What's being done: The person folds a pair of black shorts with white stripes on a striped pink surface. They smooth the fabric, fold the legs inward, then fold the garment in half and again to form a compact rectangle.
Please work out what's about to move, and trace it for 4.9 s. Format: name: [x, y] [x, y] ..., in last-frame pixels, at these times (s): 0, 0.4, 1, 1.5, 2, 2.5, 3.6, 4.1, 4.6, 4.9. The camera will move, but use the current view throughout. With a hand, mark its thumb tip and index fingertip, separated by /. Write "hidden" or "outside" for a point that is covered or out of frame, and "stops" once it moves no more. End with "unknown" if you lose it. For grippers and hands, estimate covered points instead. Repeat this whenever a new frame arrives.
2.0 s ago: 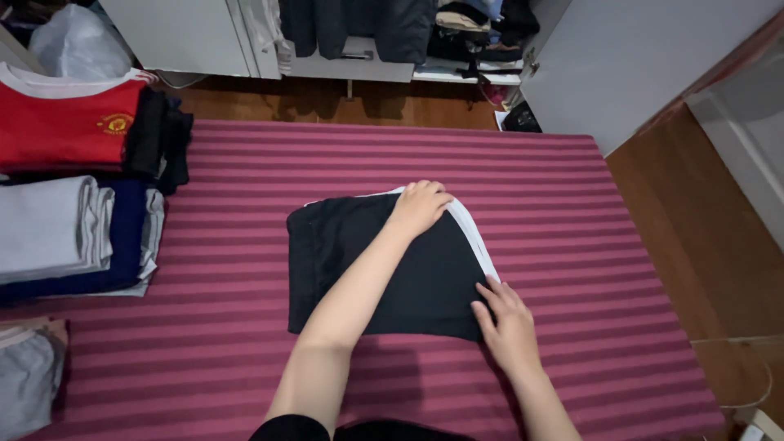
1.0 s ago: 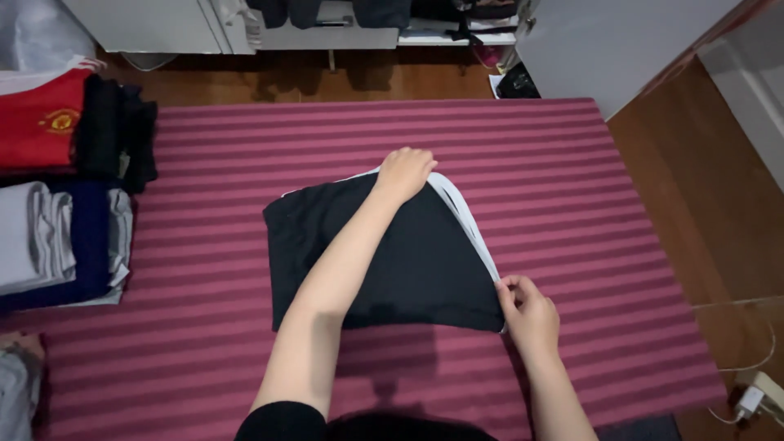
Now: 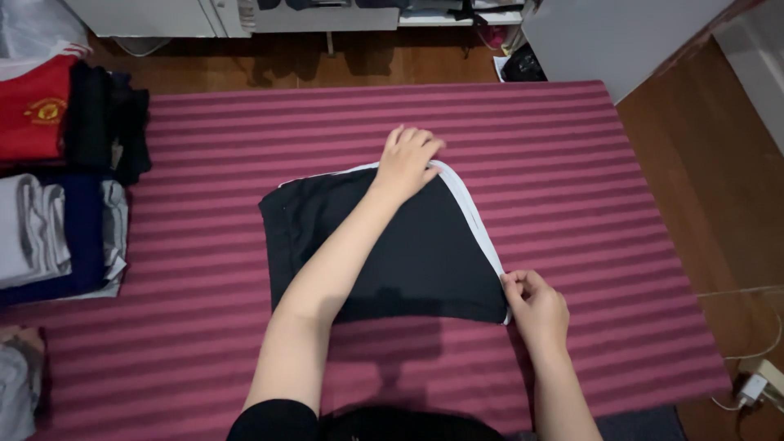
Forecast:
black shorts with white stripes: [387, 247] [372, 245] [371, 258] [372, 260] [381, 256] [377, 253] [378, 253] [381, 282] stops
left hand: [438, 169]/[439, 149] [457, 271]/[458, 246] [406, 330]/[418, 300] [353, 294]/[358, 266] [317, 246]/[309, 217] [318, 246]/[307, 213] [310, 215]/[315, 192] [304, 275]/[312, 270] [287, 317]/[307, 289] [294, 272]/[293, 247]
right hand: [506, 281]/[508, 286] [515, 282]/[514, 279] [500, 308]/[506, 315] [493, 313]/[504, 305] [345, 251]/[334, 219] [371, 221]/[386, 186] [426, 186]/[426, 171] [466, 277]/[466, 269] [468, 290]/[466, 283] [468, 255]/[465, 244]

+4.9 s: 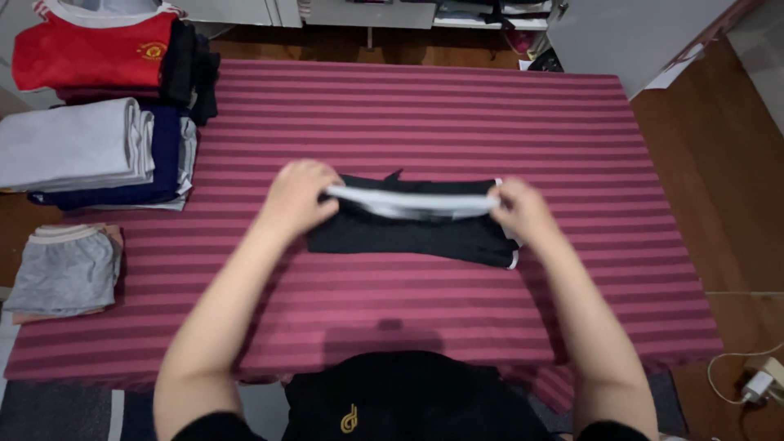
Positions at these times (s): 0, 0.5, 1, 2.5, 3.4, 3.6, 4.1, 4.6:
black shorts with white stripes: [412, 219] [405, 194] [404, 192] [407, 197] [407, 190] [405, 186] [404, 168] [402, 160]
left hand: [337, 203]/[339, 182] [336, 138]/[327, 120] [317, 248]/[336, 221] [350, 179]/[349, 155] [336, 252]/[356, 223] [349, 237]/[356, 218] [332, 205]/[327, 181] [323, 143]/[325, 129]
right hand: [492, 206]/[490, 195] [416, 180]/[411, 160] [491, 258]/[482, 228] [479, 153]/[478, 135] [463, 259]/[449, 222] [440, 268]/[435, 229] [484, 209]/[477, 193] [478, 158]/[483, 167]

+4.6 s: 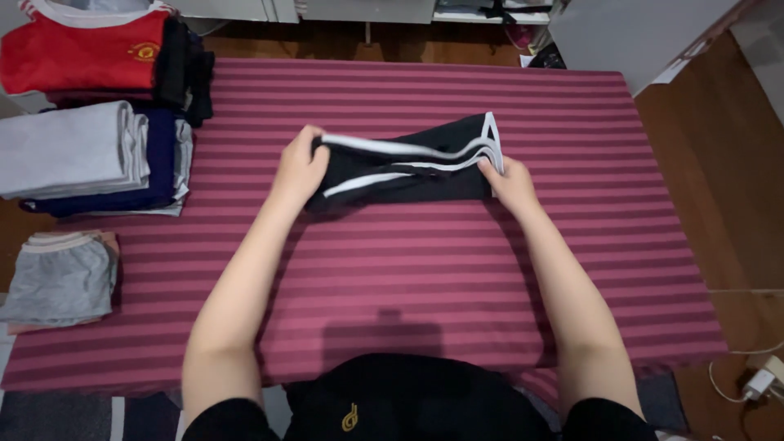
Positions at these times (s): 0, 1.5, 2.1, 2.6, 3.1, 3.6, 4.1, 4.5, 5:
black shorts with white stripes: [404, 167] [402, 169] [407, 166] [402, 174] [404, 172] [402, 172] [401, 174] [406, 173] [440, 158]
left hand: [325, 150]/[326, 136] [325, 190]/[320, 159] [339, 145]/[312, 148] [340, 145]/[323, 127] [361, 180]/[354, 161] [366, 181]/[362, 162] [334, 163]/[339, 157] [317, 153]/[309, 172] [419, 123]/[417, 136]
right hand: [482, 164]/[486, 172] [487, 184]/[485, 180] [472, 159]/[480, 161] [469, 156]/[474, 158] [469, 161]/[478, 162] [403, 169]/[396, 153] [426, 197]/[449, 162] [361, 248]/[362, 198] [395, 209]/[408, 186]

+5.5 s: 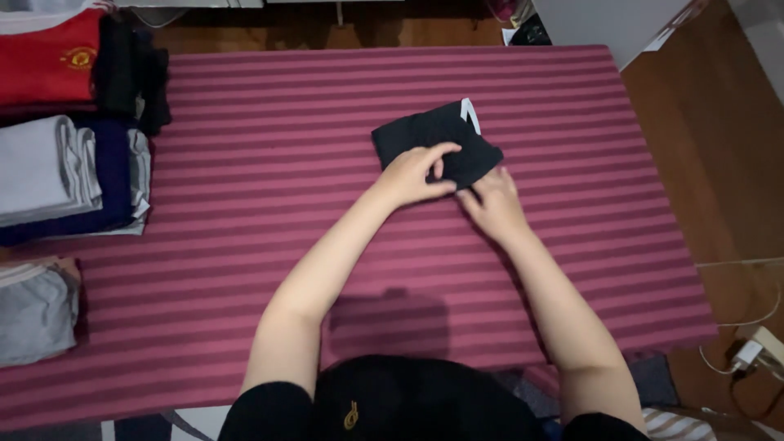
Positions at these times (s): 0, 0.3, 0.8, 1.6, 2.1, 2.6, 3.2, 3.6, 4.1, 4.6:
black shorts with white stripes: [436, 140] [433, 143] [434, 146] [433, 153] [442, 140] [374, 171] [369, 193] [368, 195] [387, 206] [392, 214]
left hand: [453, 185]/[460, 148] [446, 195]/[456, 163] [439, 196]/[427, 144] [428, 181]/[416, 142] [428, 175]/[414, 136] [336, 117]/[333, 124] [375, 156]/[377, 132] [379, 160]/[367, 138] [405, 175]/[407, 142] [345, 149]/[365, 146]
right hand: [461, 190]/[464, 174] [492, 139]/[491, 125] [470, 128]/[481, 125] [439, 129]/[471, 126] [441, 137]/[443, 114] [377, 189]/[356, 183] [371, 170]/[375, 139] [403, 240]/[390, 205] [423, 220]/[438, 170] [427, 224]/[424, 201]

